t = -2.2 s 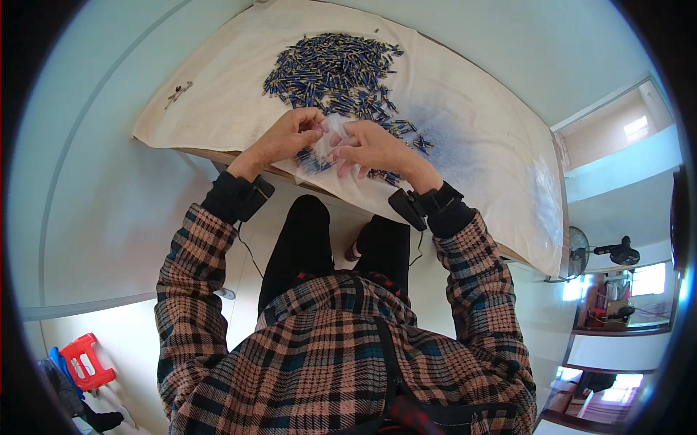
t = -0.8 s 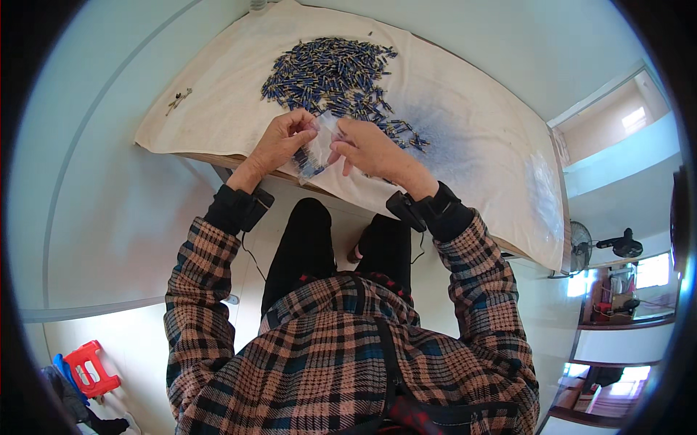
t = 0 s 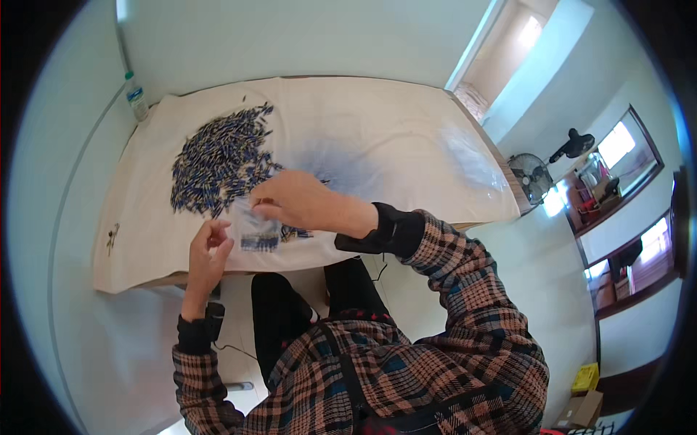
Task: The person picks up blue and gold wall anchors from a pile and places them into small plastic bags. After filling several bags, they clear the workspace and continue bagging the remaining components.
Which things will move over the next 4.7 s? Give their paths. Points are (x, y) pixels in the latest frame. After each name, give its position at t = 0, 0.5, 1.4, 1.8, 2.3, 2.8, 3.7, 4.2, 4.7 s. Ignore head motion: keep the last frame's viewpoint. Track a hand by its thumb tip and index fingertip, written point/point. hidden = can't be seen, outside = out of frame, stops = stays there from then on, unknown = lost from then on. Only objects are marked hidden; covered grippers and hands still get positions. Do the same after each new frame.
small plastic bag filled with anchors: (257, 226) (345, 96) (418, 181) (402, 173) (351, 155) (383, 119) (350, 107) (333, 107) (333, 107)
left hand: (231, 240)/(228, 232) (221, 246)/(221, 241) (220, 240)/(216, 238) (217, 244)/(215, 244) (204, 270)/(202, 274) (212, 267)/(208, 263) (278, 101)/(279, 89) (272, 100)/(273, 92) (281, 80)/(279, 80)
right hand: (261, 204)/(262, 200) (351, 87)/(349, 86) (433, 157)/(431, 155) (419, 158)/(415, 158) (366, 150)/(363, 146) (398, 119)/(396, 114) (353, 100)/(352, 101) (360, 89)/(359, 83) (385, 89)/(387, 89)

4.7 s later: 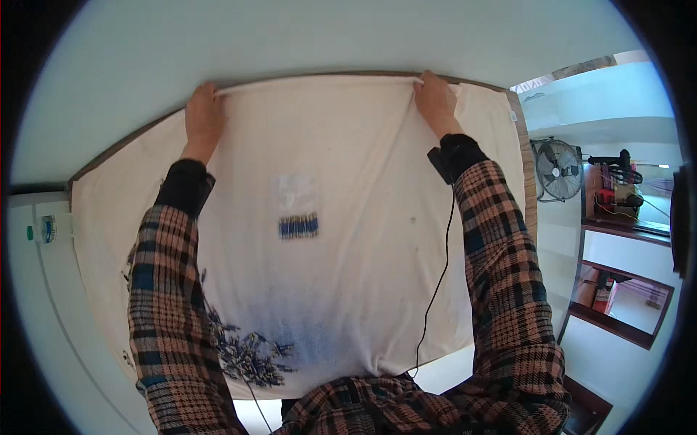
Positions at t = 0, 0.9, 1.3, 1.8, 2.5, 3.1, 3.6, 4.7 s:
cream tablecloth with blue stain: (307, 239) (337, 232) (344, 229) (335, 236) (346, 241) (322, 243) (337, 269) (310, 247)
left hand: (217, 94)/(214, 92) (287, 121)/(296, 96) (288, 129)/(297, 92) (280, 123)/(289, 95) (270, 112)/(284, 95) (318, 123)/(309, 84) (357, 203)/(363, 176) (305, 375)/(305, 370)
right hand: (416, 82)/(420, 79) (514, 152)/(524, 152) (526, 158)/(529, 164) (532, 196)/(532, 204) (527, 235)/(528, 241) (518, 294)/(518, 297) (516, 315)/(514, 320) (451, 327)/(454, 328)

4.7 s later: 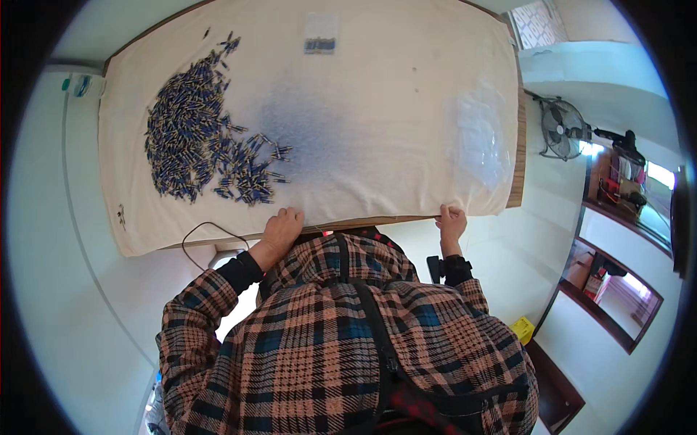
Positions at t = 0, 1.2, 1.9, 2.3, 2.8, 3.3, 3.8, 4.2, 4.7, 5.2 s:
left hand: (293, 226)/(295, 218) (289, 231)/(286, 224) (264, 200)/(262, 197) (231, 161)/(229, 145) (244, 166)/(234, 140) (205, 95)/(204, 82) (208, 108)/(213, 104) (215, 93)/(216, 91) (219, 36)/(213, 36) (207, 48)/(206, 46)
right hand: (443, 205)/(446, 210) (361, 204)/(357, 175) (356, 208)/(347, 179) (357, 207)/(349, 179) (251, 161)/(239, 136) (236, 82)/(227, 62) (240, 94)/(229, 87) (238, 97)/(235, 90) (231, 74)/(232, 60) (227, 98)/(222, 89)

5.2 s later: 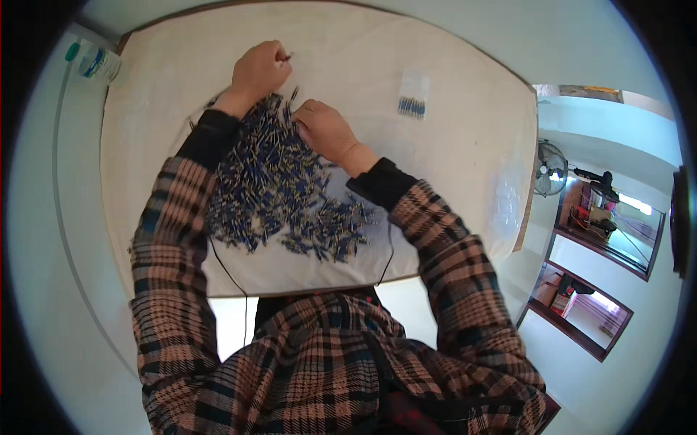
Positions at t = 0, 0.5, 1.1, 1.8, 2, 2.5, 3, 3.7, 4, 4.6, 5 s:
empty clear zip bag: hidden hidden hidden hidden hidden hidden hidden (482, 178) (494, 195) (408, 254) (380, 256)
small pile of blue and gold anchors: (329, 228) (329, 228) (338, 228) (333, 223) (337, 223) (341, 214) (342, 208) (349, 213) stops
left hand: (280, 60)/(275, 57) (288, 186)/(295, 168) (326, 256)/(339, 231) (284, 191)/(285, 163) (303, 230)/(304, 202) (313, 229)/(321, 201) (313, 229)/(322, 207) (352, 245)/(355, 222) (382, 243)/(385, 221) (386, 254)/(383, 244) (361, 254)/(356, 248)
right hand: (299, 131)/(294, 120) (298, 202)/(297, 180) (368, 242)/(363, 237) (291, 198)/(293, 169) (316, 234)/(313, 207) (344, 231)/(341, 221) (373, 223)/(376, 213) (481, 175)/(484, 177) (503, 193)/(502, 190) (431, 249)/(421, 244) (400, 255)/(393, 253)

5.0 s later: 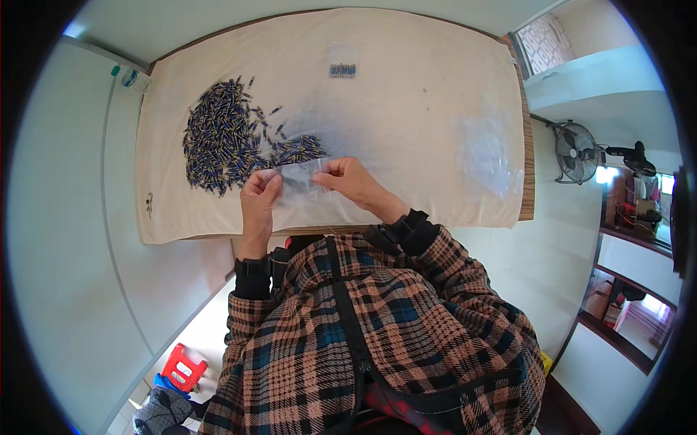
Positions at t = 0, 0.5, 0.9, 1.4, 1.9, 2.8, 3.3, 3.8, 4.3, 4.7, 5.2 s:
empty clear zip bag: (298, 182) (309, 184) (307, 189) (307, 193) (292, 181) (311, 175) (307, 185) (300, 132) (308, 119) stops
small pile of blue and gold anchors: (294, 154) (294, 154) (294, 154) (294, 154) (294, 154) (294, 154) (294, 154) (294, 154) (294, 154) (297, 163) (281, 164)
left hand: (279, 177)/(277, 174) (310, 182)/(304, 181) (304, 181)/(304, 181) (294, 186)/(301, 182) (284, 179)/(279, 186) (313, 189)/(304, 195) (284, 181)/(288, 186) (280, 135)/(281, 137) (282, 165)/(278, 155) (299, 176)/(287, 155) (290, 179)/(286, 166)
right hand: (315, 179)/(314, 181) (309, 191)/(315, 186) (307, 192)/(310, 187) (304, 189)/(304, 193) (309, 186)/(312, 181) (325, 170)/(334, 172) (319, 180)/(327, 185) (325, 130)/(329, 133) (331, 120)/(335, 120) (317, 158)/(323, 145) (293, 175)/(296, 160)

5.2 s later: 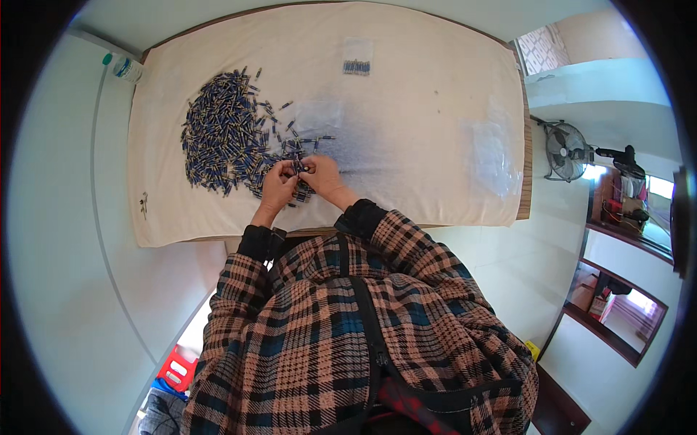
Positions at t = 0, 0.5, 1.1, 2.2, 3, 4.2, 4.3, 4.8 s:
handful of blue and gold anchors: (298, 167) (296, 170) (302, 174) (305, 175) (307, 181) (305, 172) (307, 172) (323, 171)
left hand: (298, 178)/(293, 164) (293, 173)/(292, 166) (296, 171)/(297, 170) (300, 182)/(300, 174) (300, 186)/(300, 184) (296, 172)/(297, 171) (299, 172)/(299, 170) (314, 166)/(315, 170)
right hand: (301, 173)/(304, 158) (298, 173)/(301, 172) (302, 180)/(302, 184) (309, 172)/(310, 168) (312, 173)/(311, 175) (314, 168)/(312, 163) (314, 167)/(313, 163) (332, 166)/(331, 166)

